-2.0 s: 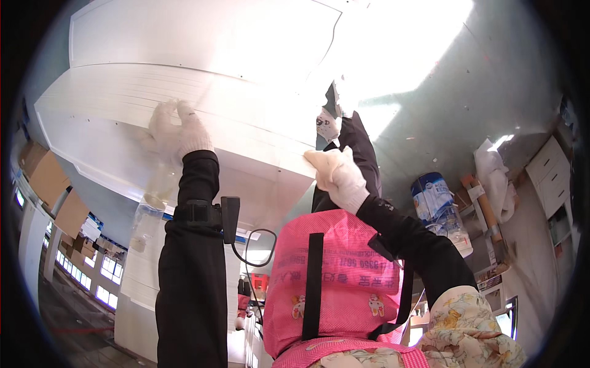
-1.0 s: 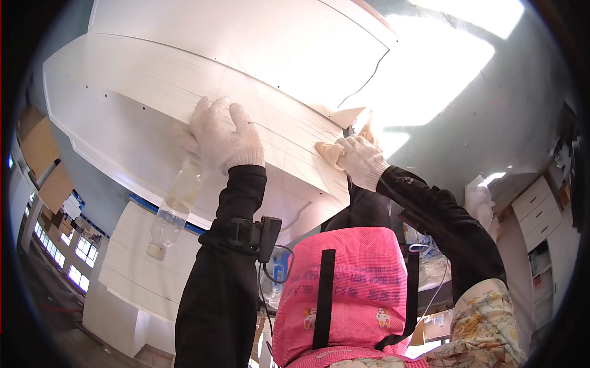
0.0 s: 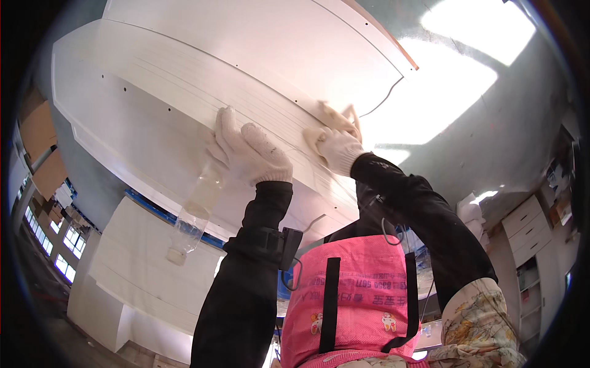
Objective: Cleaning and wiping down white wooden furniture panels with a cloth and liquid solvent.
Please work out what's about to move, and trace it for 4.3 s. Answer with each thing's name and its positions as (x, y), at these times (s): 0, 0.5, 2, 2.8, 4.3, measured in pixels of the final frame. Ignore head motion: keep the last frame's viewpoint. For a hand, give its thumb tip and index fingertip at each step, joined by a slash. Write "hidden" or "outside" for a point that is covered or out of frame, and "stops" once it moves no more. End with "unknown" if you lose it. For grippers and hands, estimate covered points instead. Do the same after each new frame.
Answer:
cream wiping cloth: (334, 124) (311, 84) (357, 151) (372, 193) (395, 223)
left hand: (255, 121)/(232, 107) (262, 122)/(239, 106) (258, 125)/(255, 117) (250, 115)/(249, 106) (258, 115)/(252, 105)
right hand: (326, 150)/(324, 137) (297, 117)/(293, 104) (349, 169)/(348, 157) (362, 210)/(355, 193) (351, 220)/(352, 213)

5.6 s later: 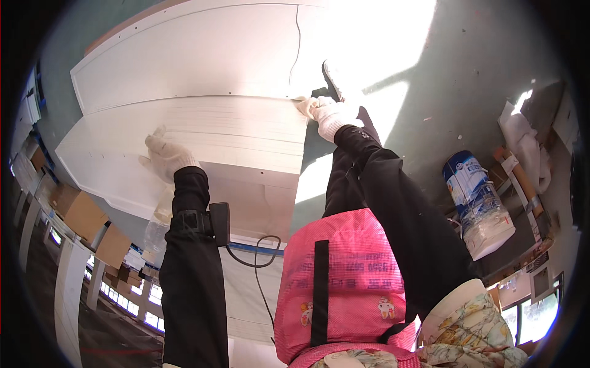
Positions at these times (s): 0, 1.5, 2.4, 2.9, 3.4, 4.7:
cream wiping cloth: (310, 106) hidden hidden hidden (80, 125) (77, 128)
left hand: (153, 134)/(167, 124) (196, 64)/(212, 74) (56, 91)/(70, 84) (63, 184)/(76, 184) (80, 178)/(90, 191) (71, 170)/(82, 178)

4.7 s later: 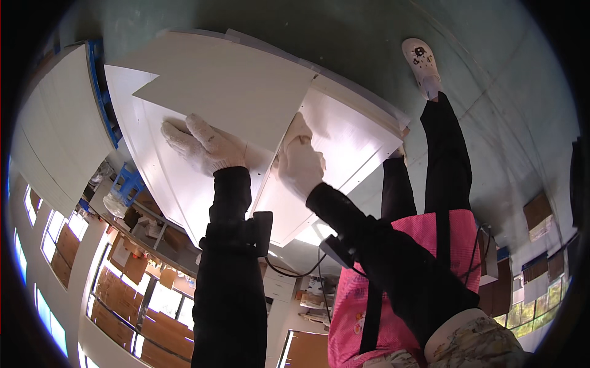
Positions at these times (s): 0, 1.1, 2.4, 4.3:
cream wiping cloth: (297, 134) (362, 77) (266, 85) (157, 35)
left hand: (200, 105)/(177, 110) (216, 118)/(187, 123) (237, 130)/(204, 138) (118, 74)/(115, 94)
right hand: (292, 147)/(297, 138) (344, 105)/(338, 97) (267, 90)/(265, 86) (162, 50)/(163, 48)

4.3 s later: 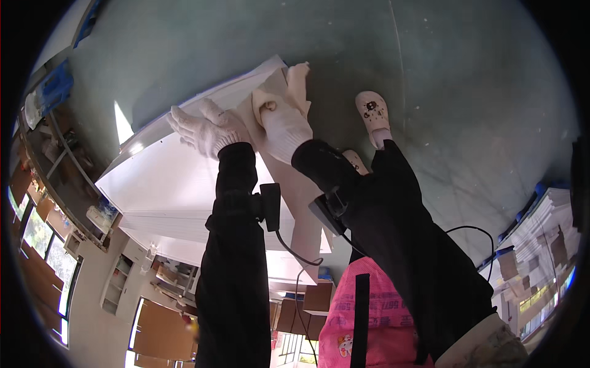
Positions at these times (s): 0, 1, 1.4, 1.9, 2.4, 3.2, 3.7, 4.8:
cream wiping cloth: (281, 90) (304, 50) (295, 60) (307, 52) (314, 65) (233, 95) (221, 91) (196, 104)
left hand: (208, 99)/(174, 108) (218, 109)/(194, 103) (228, 120)/(204, 113) (150, 153)/(149, 175) (144, 156)/(147, 171) (144, 152)/(148, 161) (149, 153)/(148, 159) (149, 151)/(146, 159)
right hand: (278, 135)/(276, 125) (299, 87)/(288, 83) (285, 102)/(279, 102) (304, 94)/(293, 94) (314, 89)/(304, 89) (234, 108)/(233, 107) (218, 120)/(214, 119) (204, 117)/(205, 121)

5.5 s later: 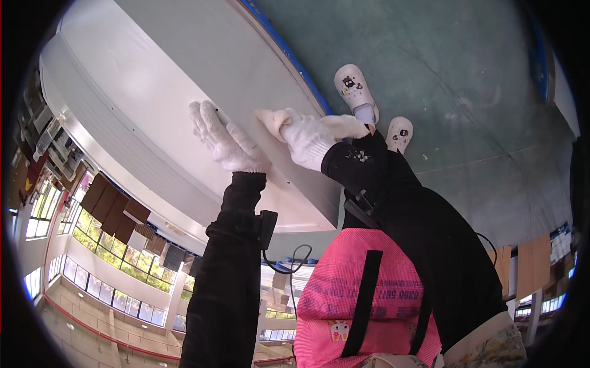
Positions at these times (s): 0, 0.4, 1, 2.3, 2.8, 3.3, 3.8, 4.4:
cream wiping cloth: (309, 122) (323, 143) (316, 149) (277, 76) (208, 8) (233, 53) (221, 27) outside
left hand: (235, 121)/(202, 105) (234, 123)/(202, 107) (240, 121)/(206, 107) (242, 131)/(213, 111) (106, 25)/(96, 26) unknown
right hand: (297, 146)/(286, 132) (311, 166)/(304, 156) (309, 169)/(304, 155) (273, 95)/(273, 84) (185, 34)/(183, 26) (222, 70)/(223, 59) (205, 37)/(215, 31) outside

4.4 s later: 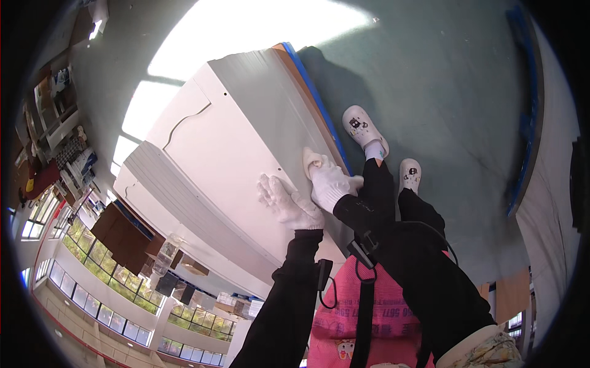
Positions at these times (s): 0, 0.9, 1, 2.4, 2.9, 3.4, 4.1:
cream wiping cloth: (315, 164) (293, 147) (289, 143) (283, 78) (276, 90) (270, 103) (296, 63)
left hand: (298, 190)/(273, 177) (178, 71)/(174, 67) (180, 72)/(176, 67) (190, 69)/(188, 64) (189, 74)/(187, 66) (184, 75)/(184, 68) (196, 69)/(193, 68)
right hand: (313, 177)/(315, 164) (294, 151)/(288, 141) (293, 148)/(288, 138) (277, 115)/(266, 99) (266, 115)/(258, 103) (260, 113)/(253, 103) (285, 80)/(283, 69)

